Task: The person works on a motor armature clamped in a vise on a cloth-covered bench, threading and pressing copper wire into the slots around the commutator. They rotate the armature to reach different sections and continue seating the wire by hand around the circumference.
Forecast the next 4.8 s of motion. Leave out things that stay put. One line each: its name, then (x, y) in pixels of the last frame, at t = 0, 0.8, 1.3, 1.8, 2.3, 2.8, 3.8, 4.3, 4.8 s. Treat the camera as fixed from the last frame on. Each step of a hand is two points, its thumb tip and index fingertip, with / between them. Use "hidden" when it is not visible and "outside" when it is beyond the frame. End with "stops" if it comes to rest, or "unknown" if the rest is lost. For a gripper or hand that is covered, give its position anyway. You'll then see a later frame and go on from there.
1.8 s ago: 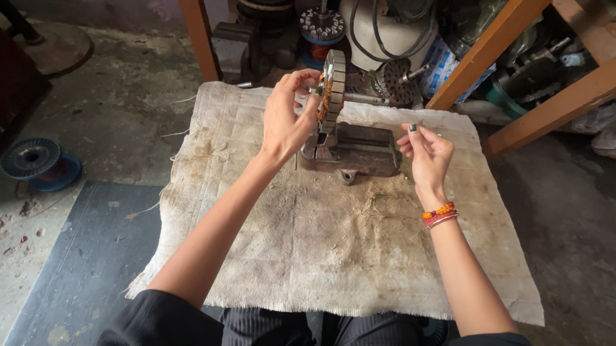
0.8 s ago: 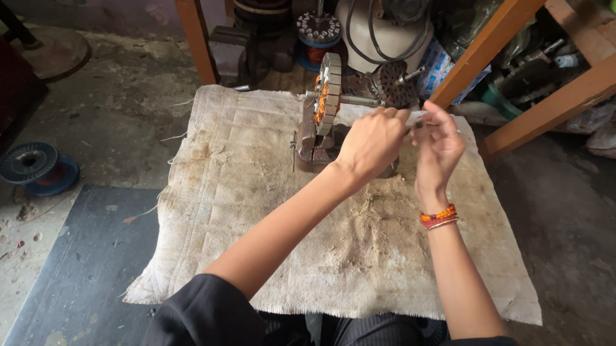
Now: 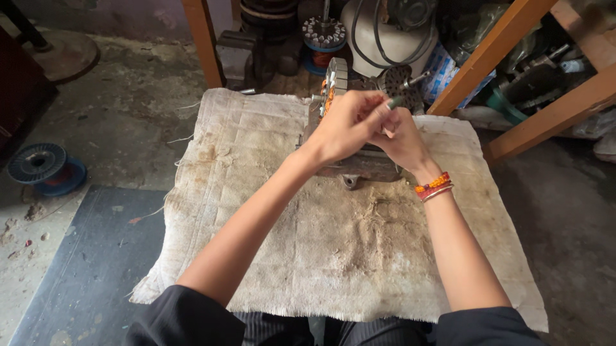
thin copper wire: (387, 104) (350, 87) (315, 85) (361, 102) (375, 113) (392, 130) (409, 120) (367, 97) (349, 87)
left hand: (392, 107)/(393, 118) (318, 57)/(332, 70) (308, 78)/(315, 87) (313, 96)/(315, 96) (308, 110)/(318, 92) (315, 113)/(324, 84) (402, 131)/(404, 111) (361, 91)/(364, 90) (311, 65)/(317, 68)
right hand: (363, 135)/(368, 122) (358, 91)/(358, 91) (352, 119)/(351, 101) (375, 105)/(367, 101) (389, 118)/(383, 114) (405, 135)/(399, 133) (409, 134)/(429, 95) (363, 126)/(361, 91) (359, 89)/(354, 81)

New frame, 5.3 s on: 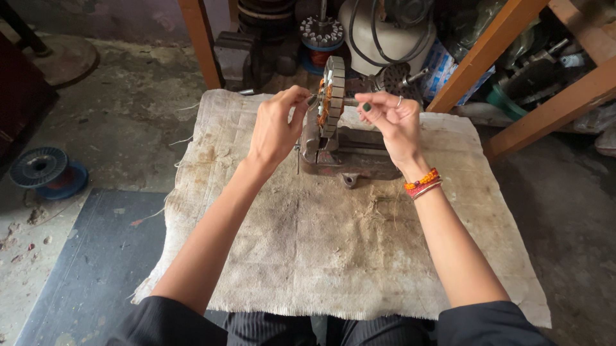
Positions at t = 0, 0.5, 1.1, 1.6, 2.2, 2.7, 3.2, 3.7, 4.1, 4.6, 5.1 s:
thin copper wire: (350, 99) (366, 101) (376, 108) (390, 129) (399, 139) (412, 128) (402, 123) (362, 91) (350, 83) (304, 92) (361, 98)
left hand: (304, 101)/(307, 95) (314, 105)/(315, 102) (313, 107)/(315, 98) (307, 112)/(318, 94) (315, 112)/(318, 78) (385, 148)/(405, 117) (400, 129)/(398, 126) (349, 73)/(355, 77) (309, 60)/(317, 65) (291, 85)/(294, 85) (302, 96)/(299, 94)
right hand: (362, 107)/(358, 98) (379, 104)/(373, 100) (388, 113)/(384, 108) (401, 133)/(396, 131) (410, 142)/(407, 140) (426, 132)/(421, 131) (380, 139)/(394, 91) (371, 109)/(370, 97) (361, 88)/(357, 80) (354, 115)/(355, 90) (378, 99)/(371, 96)

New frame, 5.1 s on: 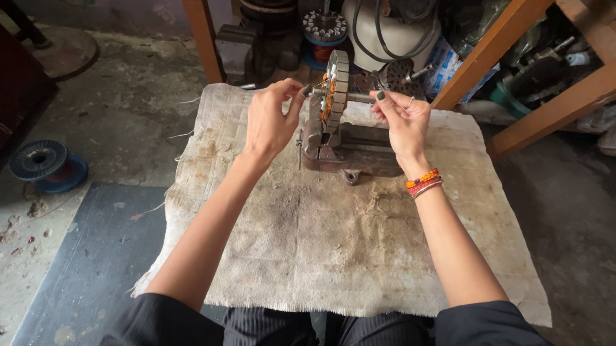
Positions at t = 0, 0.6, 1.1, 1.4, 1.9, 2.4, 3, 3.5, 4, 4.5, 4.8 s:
thin copper wire: (364, 94) (398, 116) (417, 132) (420, 136) (429, 140) (415, 140) (423, 114) (352, 80) (314, 84) (364, 96) (369, 96)
left hand: (304, 91)/(301, 89) (311, 108)/(318, 95) (309, 112)/(322, 89) (308, 113)/(321, 87) (352, 130)/(374, 110) (393, 141)/(396, 138) (425, 117)/(426, 114) (323, 55)/(329, 62) (305, 85)/(305, 79) (311, 92)/(308, 90) (312, 97)/(310, 95)
right hand: (380, 95)/(374, 92) (413, 116)/(407, 117) (430, 134)/(423, 134) (432, 138)/(426, 139) (442, 143)/(436, 142) (427, 158)/(433, 137) (387, 99)/(376, 97) (363, 82)/(357, 78) (354, 113)/(358, 84) (380, 98)/(373, 96) (383, 98)/(377, 96)

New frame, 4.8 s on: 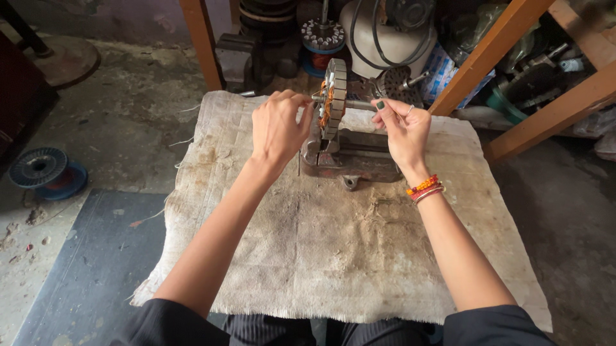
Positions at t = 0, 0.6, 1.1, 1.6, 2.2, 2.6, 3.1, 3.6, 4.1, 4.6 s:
thin copper wire: (367, 103) (395, 125) (412, 136) (425, 132) (431, 121) (408, 103) (348, 84) (316, 97) (360, 107) (370, 113)
left hand: (310, 104)/(309, 101) (307, 93)/(318, 90) (317, 103)/(320, 84) (351, 127)/(372, 100) (426, 127)/(424, 123) (400, 111)/(404, 105) (321, 99)/(321, 88) (310, 104)/(311, 90) (313, 97)/(309, 96) (311, 106)/(317, 85)
right hand: (381, 105)/(375, 102) (408, 127)/(401, 127) (425, 138)/(417, 138) (438, 136)/(431, 135) (393, 143)/(399, 114) (381, 106)/(378, 96) (357, 90)/(352, 82) (357, 114)/(357, 87) (372, 116)/(365, 108) (384, 122)/(377, 113)

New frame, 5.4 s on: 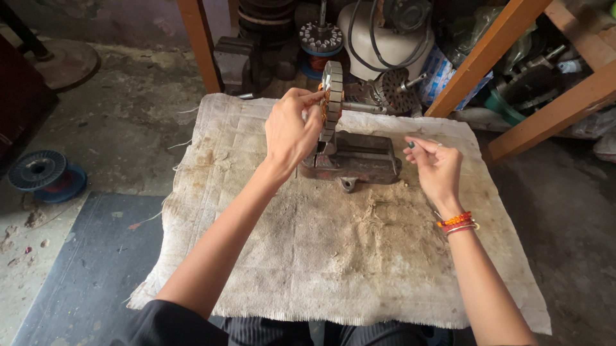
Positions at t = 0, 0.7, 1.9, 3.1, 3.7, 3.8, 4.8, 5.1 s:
thin copper wire: (399, 137) (412, 137) (348, 84) (359, 105) (379, 128) (382, 131) (406, 134) (405, 134)
left hand: (312, 106)/(319, 95) (367, 162)/(394, 120) (333, 68)/(336, 75) (308, 110)/(307, 103) (308, 104)/(319, 88) (309, 104)/(321, 90) (369, 157)/(390, 119) (375, 148)/(379, 140)
right hand: (413, 146)/(407, 138) (426, 145)/(421, 138) (361, 94)/(354, 91) (374, 109)/(366, 105) (393, 132)/(385, 130) (395, 135)/(388, 132) (423, 138)/(413, 137) (421, 137)/(412, 136)

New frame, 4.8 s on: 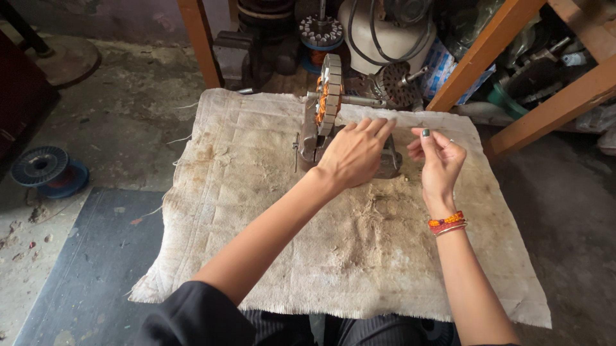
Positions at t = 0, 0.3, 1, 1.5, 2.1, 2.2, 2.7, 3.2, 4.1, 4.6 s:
thin copper wire: (407, 129) (406, 129) (399, 126) (348, 87) (345, 84) (344, 84) (307, 94) (363, 97) (384, 168) (295, 149)
left hand: (370, 152)/(391, 114) (376, 143)/(380, 135) (388, 130)/(388, 125) (328, 67)/(334, 67) (296, 66)/(302, 70) (289, 69)/(296, 74) (293, 95)/(290, 92) (298, 97)/(294, 97) (282, 153)/(280, 142) (289, 156)/(286, 146)
right hand: (424, 133)/(414, 132) (422, 132)/(414, 130) (368, 133)/(371, 136) (360, 94)/(353, 90) (352, 88)/(345, 82) (351, 89)/(345, 82) (352, 118)/(349, 98) (378, 100)/(371, 95) (392, 173)/(383, 173) (398, 176)/(366, 203)

